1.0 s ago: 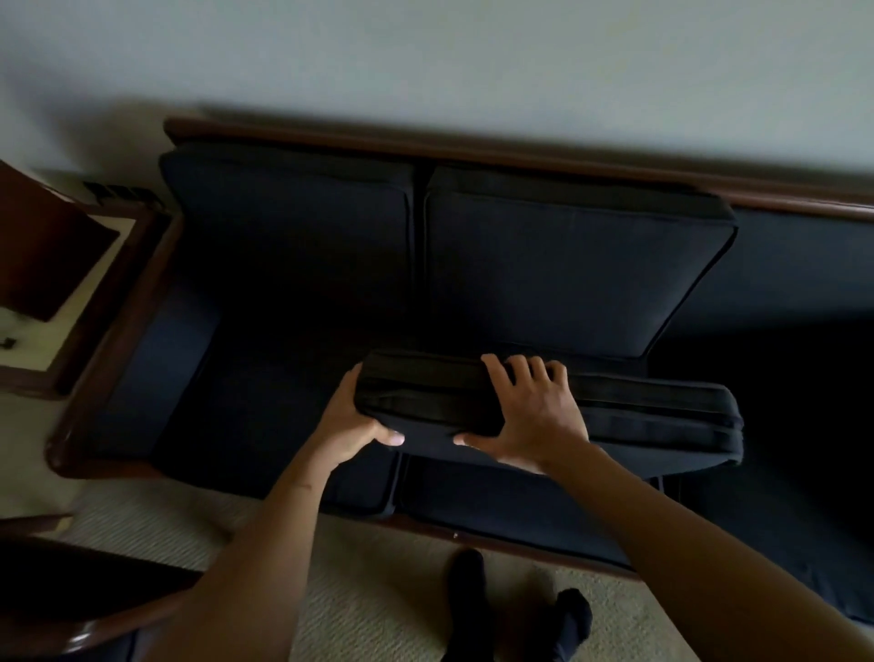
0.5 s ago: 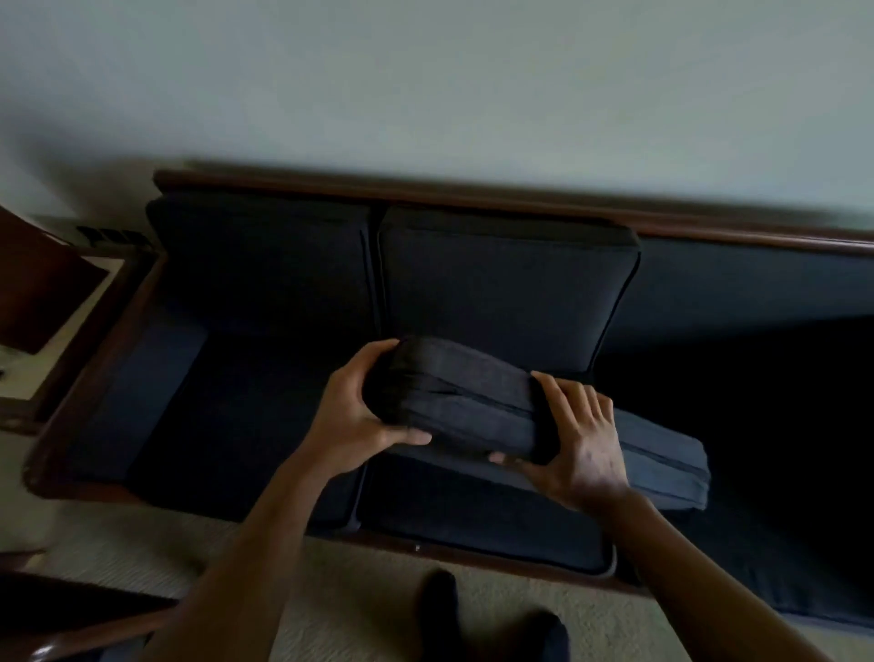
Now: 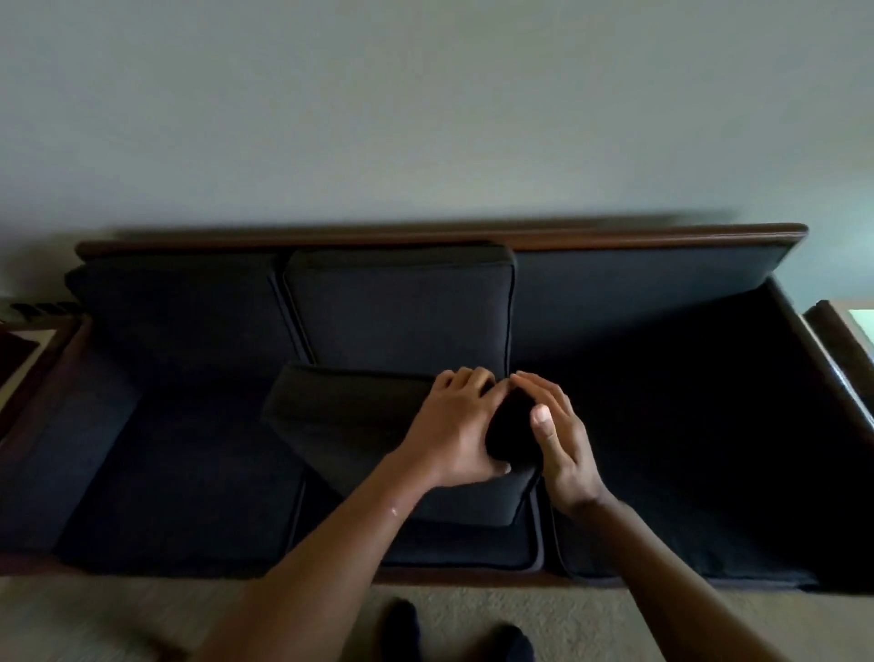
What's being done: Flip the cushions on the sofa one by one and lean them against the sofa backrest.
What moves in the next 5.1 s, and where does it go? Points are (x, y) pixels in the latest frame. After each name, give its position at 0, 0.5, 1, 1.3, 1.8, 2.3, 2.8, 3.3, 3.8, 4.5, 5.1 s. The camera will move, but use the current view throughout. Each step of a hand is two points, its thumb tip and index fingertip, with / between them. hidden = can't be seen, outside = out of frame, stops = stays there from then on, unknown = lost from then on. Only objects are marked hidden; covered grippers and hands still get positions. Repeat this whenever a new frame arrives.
dark sofa back cushion: (403, 440) (421, 445) (459, 434) (509, 422) (528, 455) (562, 453) (551, 433) (618, 370) (633, 332) (629, 336) (675, 331)
left hand: (510, 471)/(513, 387) (321, 465)/(324, 358) (341, 442)/(331, 380) (470, 400)/(448, 329) (669, 455)/(633, 399) (498, 404)/(468, 387) (463, 356)/(454, 345) (557, 288)/(545, 278) (590, 256)/(573, 250) (608, 268)/(583, 264) (502, 301)/(486, 290)
right hand: (534, 401)/(518, 375) (419, 430)/(460, 369) (366, 421)/(408, 358) (513, 395)/(543, 337) (731, 407)/(735, 396) (722, 394)/(725, 387) (715, 358)/(715, 357) (829, 280)/(822, 280) (813, 251)/(807, 253) (739, 273)/(742, 265) (586, 293)/(582, 277)

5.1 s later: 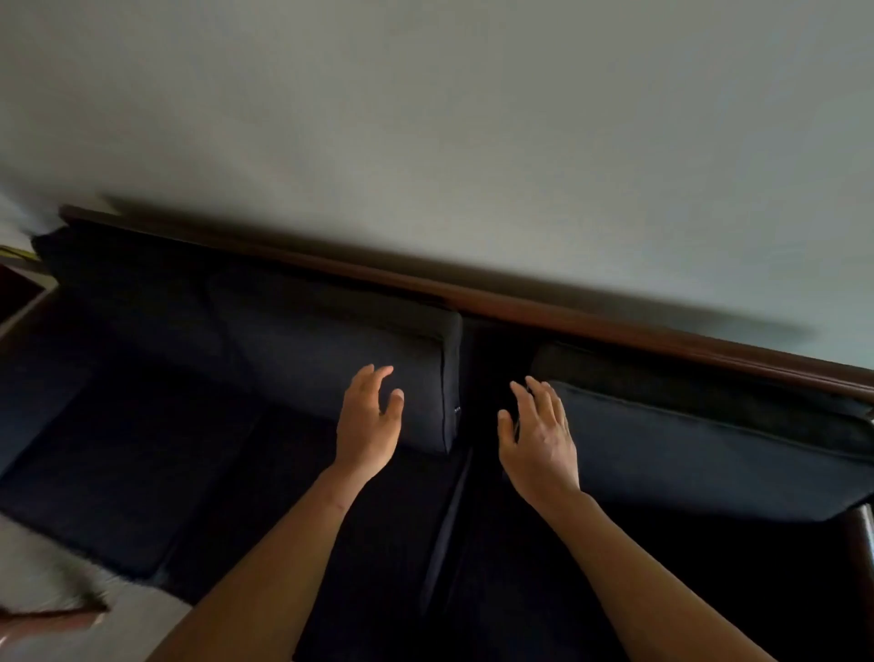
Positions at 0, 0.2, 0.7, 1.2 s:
dark sofa back cushion: (339, 355) (339, 355) (356, 353) (364, 357)
left hand: (397, 391)/(390, 369) (321, 355)/(317, 337) (235, 289)/(212, 291) (251, 289)/(235, 286)
right hand: (506, 412)/(517, 384) (439, 376)/(457, 357) (447, 357)/(457, 351) (469, 364)/(473, 360)

